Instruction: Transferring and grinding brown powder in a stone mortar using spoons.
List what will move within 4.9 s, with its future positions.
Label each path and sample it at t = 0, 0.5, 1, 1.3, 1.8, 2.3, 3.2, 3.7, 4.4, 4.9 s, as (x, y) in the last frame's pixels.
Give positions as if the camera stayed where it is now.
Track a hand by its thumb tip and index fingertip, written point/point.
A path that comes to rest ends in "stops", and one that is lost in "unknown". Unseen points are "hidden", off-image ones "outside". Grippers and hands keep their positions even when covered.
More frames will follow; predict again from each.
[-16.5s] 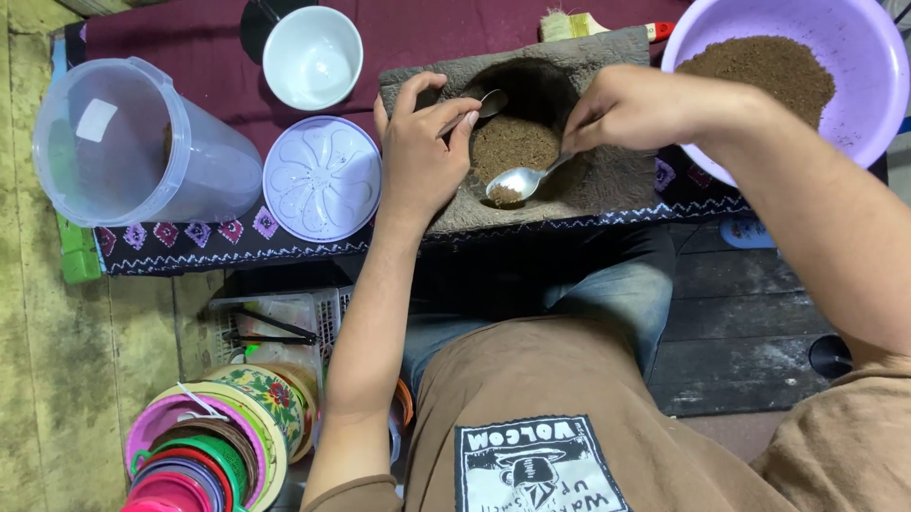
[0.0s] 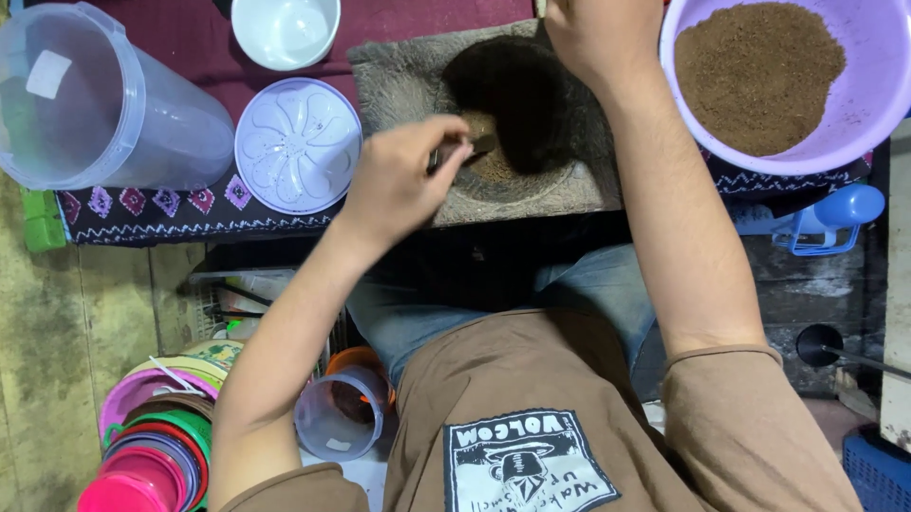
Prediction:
metal spoon with dark handle: (464, 151) (447, 69) (446, 53) (446, 43) (445, 26) (444, 27) (443, 28) (447, 28) (445, 31) (450, 44)
shiny metal spoon: hidden hidden hidden (555, 82) (532, 125) (505, 132) (534, 143) (527, 158) (508, 169) (701, 44)
left hand: (468, 150)/(468, 133) (450, 46)/(450, 49) (450, 35)/(448, 50) (452, 35)/(456, 36) (447, 38)/(450, 44) (450, 40)/(452, 46) (450, 41)/(450, 54) (453, 38)/(455, 39) (452, 38)/(453, 51) (457, 38)/(460, 54)

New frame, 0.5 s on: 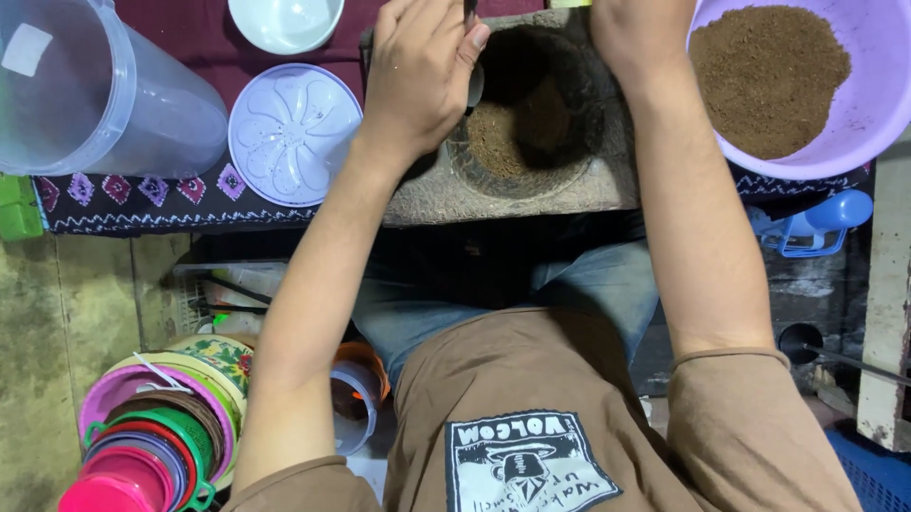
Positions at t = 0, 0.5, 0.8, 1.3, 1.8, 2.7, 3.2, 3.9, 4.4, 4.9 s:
metal spoon with dark handle: (473, 50) (473, 32) (473, 21) (474, 3) (472, 4) (472, 6) (474, 6) (472, 9) (475, 24) (478, 24)
shiny metal spoon: hidden hidden (577, 69) (550, 113) (522, 120) (550, 132) (544, 147) (525, 158) (728, 35) (893, 50)

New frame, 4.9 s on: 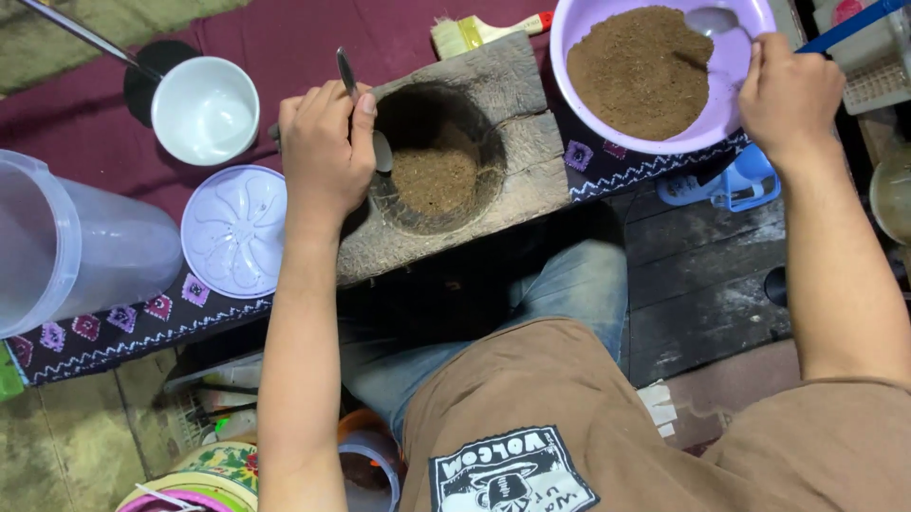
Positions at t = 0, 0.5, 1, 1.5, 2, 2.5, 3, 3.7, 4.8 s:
shiny metal spoon: (732, 28) (456, 146) (446, 171) (441, 114) (448, 121) (461, 136) (446, 146) (436, 163) (443, 130)
left hand: (368, 98)/(373, 106) (354, 98)/(366, 105) stops
right hand: (757, 48)/(760, 51) (504, 147)/(510, 140) (510, 166)/(464, 153) (494, 121)/(466, 106) (494, 134)/(478, 116) (498, 143)/(502, 139) (499, 167)/(466, 138) (496, 168)/(455, 148) (494, 145)/(465, 124)

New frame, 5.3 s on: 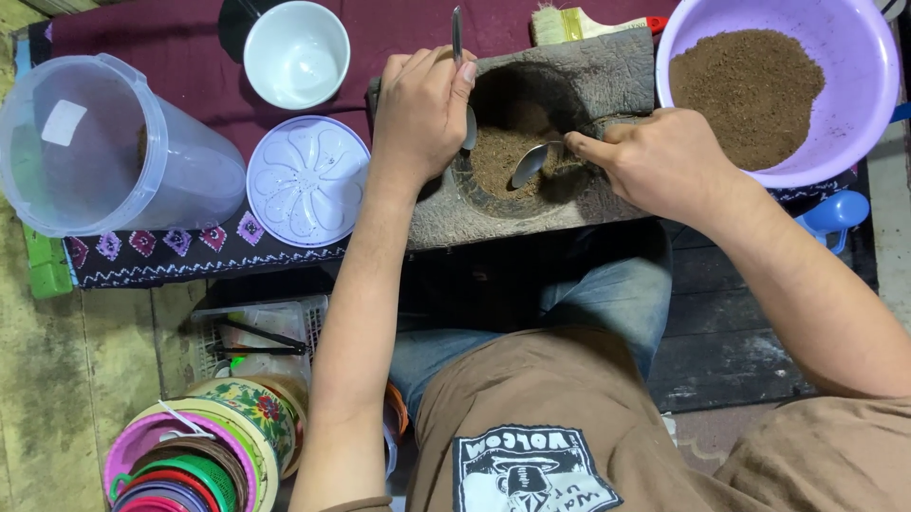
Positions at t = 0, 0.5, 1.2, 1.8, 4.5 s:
shiny metal spoon: (548, 149) (555, 152) (544, 171) (531, 189) hidden
right hand: (611, 159)/(574, 138) (615, 153)/(576, 136) (598, 163)/(577, 164) (552, 179)/(561, 181) unknown

